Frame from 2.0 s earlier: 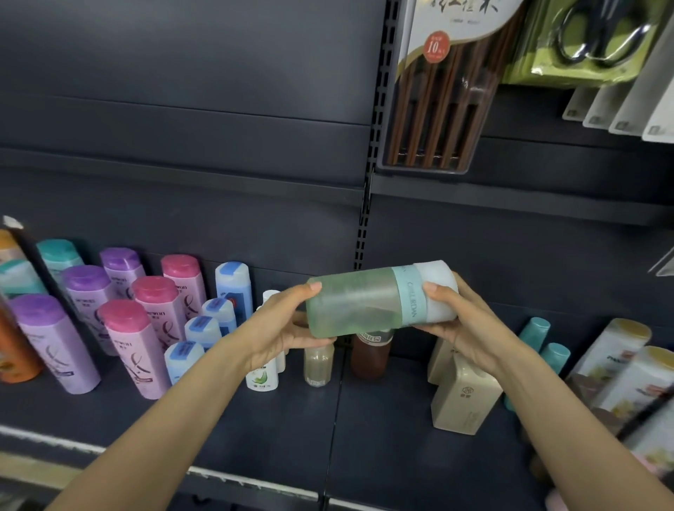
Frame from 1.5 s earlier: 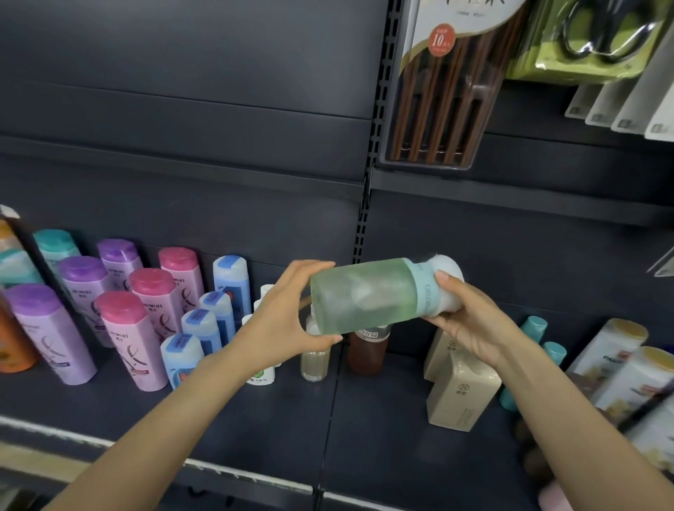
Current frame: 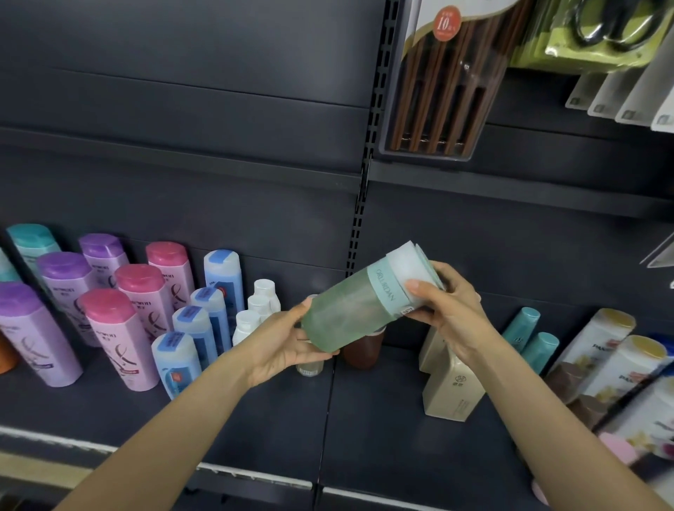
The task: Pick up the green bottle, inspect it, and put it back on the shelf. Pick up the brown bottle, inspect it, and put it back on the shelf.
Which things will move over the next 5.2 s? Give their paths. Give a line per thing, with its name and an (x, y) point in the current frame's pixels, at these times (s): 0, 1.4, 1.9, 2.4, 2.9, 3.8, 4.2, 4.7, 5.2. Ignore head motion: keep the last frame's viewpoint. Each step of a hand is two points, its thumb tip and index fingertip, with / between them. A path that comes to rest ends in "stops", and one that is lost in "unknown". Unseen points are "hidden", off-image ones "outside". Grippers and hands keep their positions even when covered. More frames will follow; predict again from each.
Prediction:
green bottle: (369, 299) (368, 364) stops
brown bottle: (363, 349) (363, 349) (363, 349) (354, 308) (360, 300) (360, 254) (366, 245) (370, 256) (365, 251)
left hand: (315, 303)/(332, 311) (304, 351)/(319, 316) (307, 348)/(320, 316) (312, 338)/(319, 318) (313, 339)/(320, 318) (326, 260)/(331, 274) (329, 252)/(316, 234) (321, 251)/(325, 260) (323, 268)/(301, 218)
right hand: (402, 285)/(408, 268) (375, 362)/(372, 316) (360, 336)/(381, 310) (351, 309)/(377, 290) (363, 301)/(384, 277) (392, 233)/(402, 225) (417, 235)/(415, 214) (410, 247)/(417, 225) (420, 241)/(406, 249)

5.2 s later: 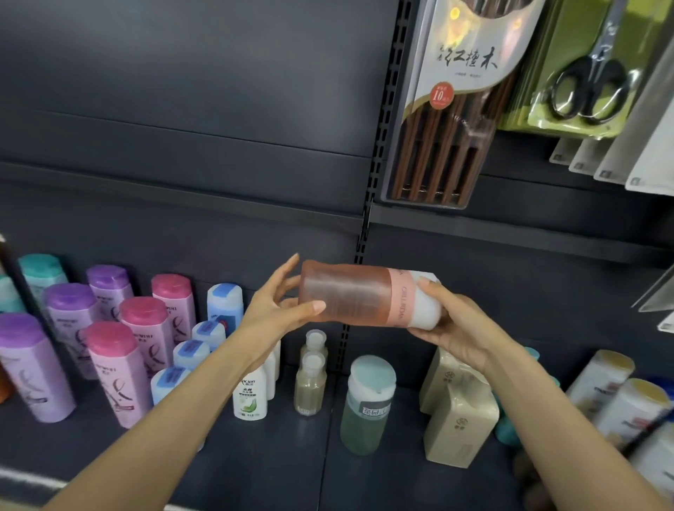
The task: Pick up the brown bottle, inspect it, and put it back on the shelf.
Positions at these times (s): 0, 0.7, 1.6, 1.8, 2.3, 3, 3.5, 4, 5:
brown bottle: (369, 296) (368, 283) (374, 289) (374, 295) (369, 298) (365, 320) (358, 335) (357, 336) (373, 348)
left hand: (327, 307)/(306, 258) (326, 293)/(314, 253) (336, 334)/(317, 279) (335, 341)/(318, 292) (328, 349)/(322, 314) (314, 360)/(319, 350) (316, 360)/(320, 352) (316, 363)/(319, 352) (315, 358)/(317, 340)
right hand: (419, 283)/(406, 289) (419, 270)/(406, 267) (411, 296)/(418, 246) (405, 294)/(413, 256) (376, 304)/(394, 257) (375, 343)/(364, 303) (375, 358)/(354, 323) (358, 346)/(362, 320) (355, 367)/(361, 325)

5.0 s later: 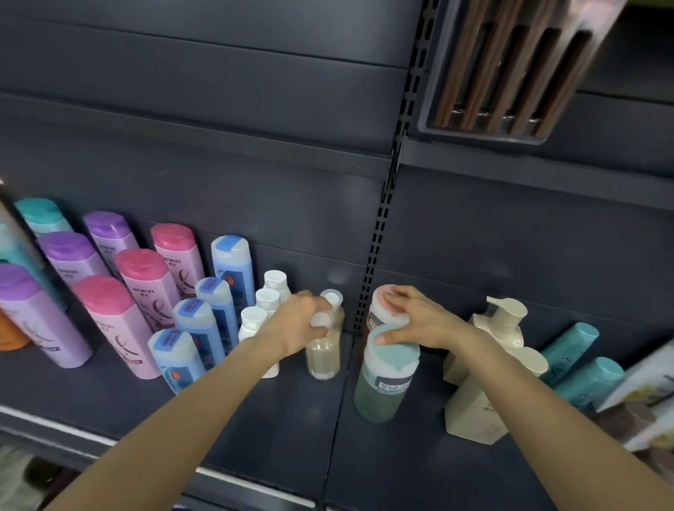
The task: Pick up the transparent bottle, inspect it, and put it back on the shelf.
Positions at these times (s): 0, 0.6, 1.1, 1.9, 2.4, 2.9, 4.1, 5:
small transparent bottle: (322, 347) (321, 274) (345, 281) (344, 276) (344, 288) (335, 274) (320, 353) (320, 352)
left hand: (327, 325)/(331, 305) (275, 255)/(273, 228) (282, 281)/(289, 263) (290, 305)/(293, 268) (288, 261)/(297, 254) (297, 246)/(297, 243) (328, 336)/(335, 321) (339, 305)/(327, 293)
right hand: (373, 340)/(383, 290) (361, 275)/(345, 284) (388, 307)/(386, 250) (384, 297)/(395, 240) (389, 288)/(378, 278) (371, 286)/(369, 268) (368, 336)/(381, 292) (367, 338)/(375, 285)

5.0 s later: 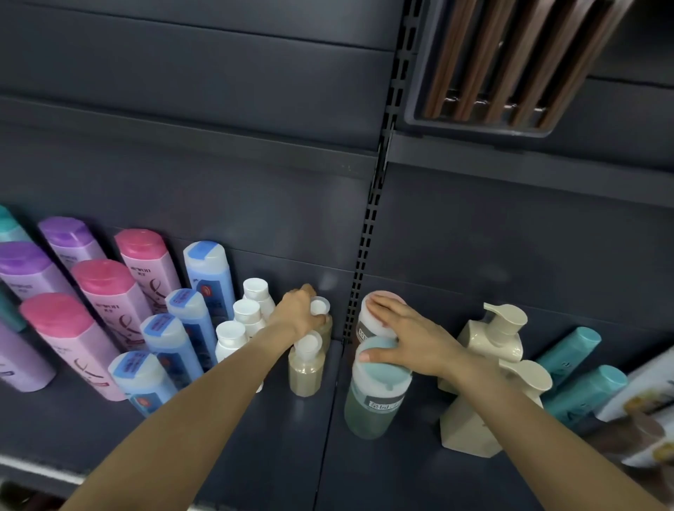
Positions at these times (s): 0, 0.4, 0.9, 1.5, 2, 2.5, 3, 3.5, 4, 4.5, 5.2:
small transparent bottle: (320, 320) (314, 312) (310, 280) (275, 303) (242, 314) (280, 308) (319, 295) (315, 298) (327, 288) (307, 288) (315, 318)
left hand: (326, 315)/(313, 301) (317, 310)/(309, 290) (291, 270)/(279, 244) (199, 317)/(204, 289) (180, 342)/(194, 312) (209, 275)/(226, 303) (264, 283)/(258, 255) (277, 281)/(277, 263) (292, 277)/(294, 242) (303, 272)/(298, 245) (314, 316)/(326, 300)
right hand: (356, 354)/(364, 293) (356, 355)/(364, 293) (338, 303)/(337, 291) (318, 314)/(323, 273) (254, 332)/(277, 267) (320, 279)/(318, 310) (358, 285)/(350, 281) (340, 326)/(343, 288) (331, 322)/(338, 274) (362, 325)/(369, 282) (356, 341)/(364, 294)

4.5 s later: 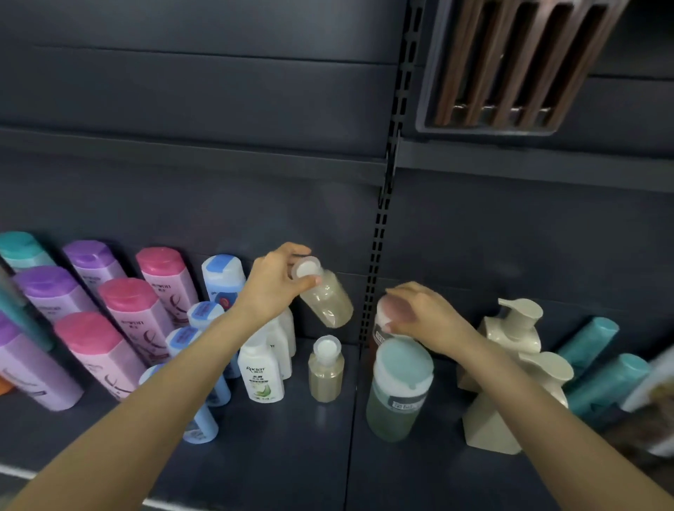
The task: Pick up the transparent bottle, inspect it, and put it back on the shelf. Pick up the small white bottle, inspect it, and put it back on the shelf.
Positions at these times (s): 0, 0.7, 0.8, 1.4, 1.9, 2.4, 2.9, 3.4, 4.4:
small transparent bottle: (323, 293) (331, 324) (332, 323) (330, 323) (314, 330) stops
small white bottle: (260, 370) (260, 370) (260, 370) (260, 370) (260, 370) (260, 370) (262, 377) (235, 354) (181, 320)
left hand: (319, 278)/(312, 253) (331, 321)/(341, 305) (329, 321)/(341, 305) (326, 320)/(340, 304) (287, 320)/(290, 308) (153, 383)/(178, 340) (168, 375)/(182, 332) (178, 351)/(195, 326) (83, 350)/(79, 279)
right hand: (380, 326)/(383, 284) (375, 342)/(379, 296) (375, 342)/(379, 296) (373, 345)/(376, 298) (334, 330)/(329, 309) (236, 359)/(238, 323) (245, 359)/(250, 335) (247, 305)/(239, 298) (212, 316)/(219, 329)

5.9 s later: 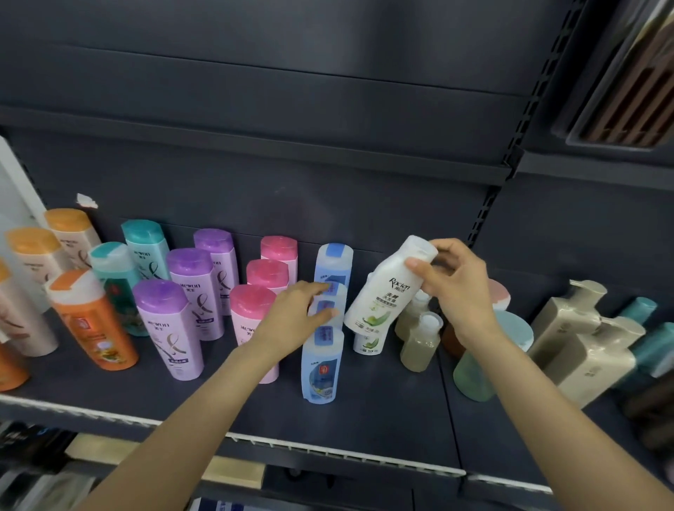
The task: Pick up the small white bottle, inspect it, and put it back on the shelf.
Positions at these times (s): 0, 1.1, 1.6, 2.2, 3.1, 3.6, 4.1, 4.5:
small white bottle: (390, 289) (374, 350) stops
small white bottle: (370, 339) (370, 339) (371, 312) (379, 300) (399, 242) (398, 252) (388, 246) (391, 247)
left hand: (333, 307)/(328, 284) (336, 328)/(338, 299) (331, 299)/(336, 280) (332, 300)/(337, 282) (361, 243)/(365, 251) (370, 286)/(374, 230) (356, 266)/(352, 228) (350, 251)/(359, 263)
right hand: (409, 259)/(420, 247) (371, 335)/(382, 322) (378, 305)/(381, 286) (385, 282)/(389, 274) (464, 218)/(456, 204) (459, 239)/(454, 213) (458, 227)/(451, 212) (450, 220)/(449, 214)

